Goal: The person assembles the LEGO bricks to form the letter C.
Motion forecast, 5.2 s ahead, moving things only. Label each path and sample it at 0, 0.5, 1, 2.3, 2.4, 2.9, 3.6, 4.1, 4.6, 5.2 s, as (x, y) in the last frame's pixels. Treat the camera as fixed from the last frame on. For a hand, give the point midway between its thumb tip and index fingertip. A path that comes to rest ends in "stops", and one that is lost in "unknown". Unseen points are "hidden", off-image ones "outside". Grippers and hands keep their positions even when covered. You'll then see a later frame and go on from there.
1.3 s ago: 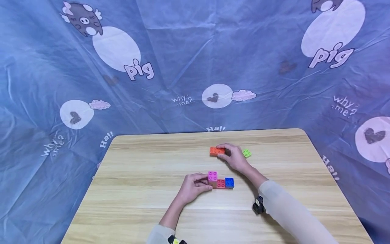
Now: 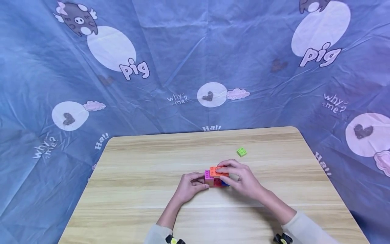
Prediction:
lime green square brick: (241, 152) (241, 152) (241, 152) (241, 152) (241, 152) (239, 152) (230, 171) (228, 174) stops
left hand: (212, 182) (212, 182) (212, 182) (215, 171) stops
right hand: (222, 177) (221, 178) (220, 178) (229, 160) (238, 152) (243, 153) (233, 173) (230, 175) stops

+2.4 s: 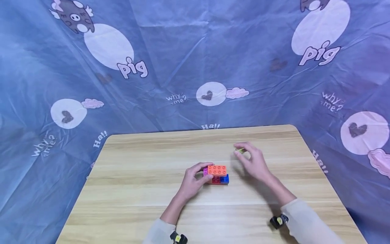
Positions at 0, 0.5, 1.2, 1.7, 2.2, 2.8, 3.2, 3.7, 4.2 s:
lime green square brick: (241, 150) (240, 151) (231, 171) stops
right hand: (238, 152) (242, 152) (233, 173) stops

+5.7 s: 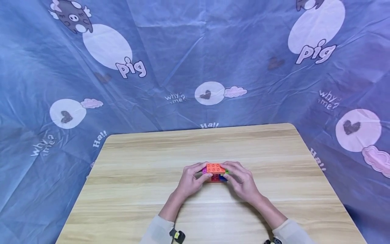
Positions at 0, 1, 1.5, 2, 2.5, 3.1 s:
pink square brick: (205, 170) (205, 170) (205, 170) (205, 170) (205, 161) (205, 156)
orange long brick: (216, 168) (216, 168) (216, 168) (216, 168) (214, 156) (211, 150)
lime green square brick: (227, 171) (226, 172) (226, 171) (226, 169) (222, 160) (220, 155)
left hand: (215, 170) (215, 171) (215, 170) (212, 171) (209, 164) (207, 161)

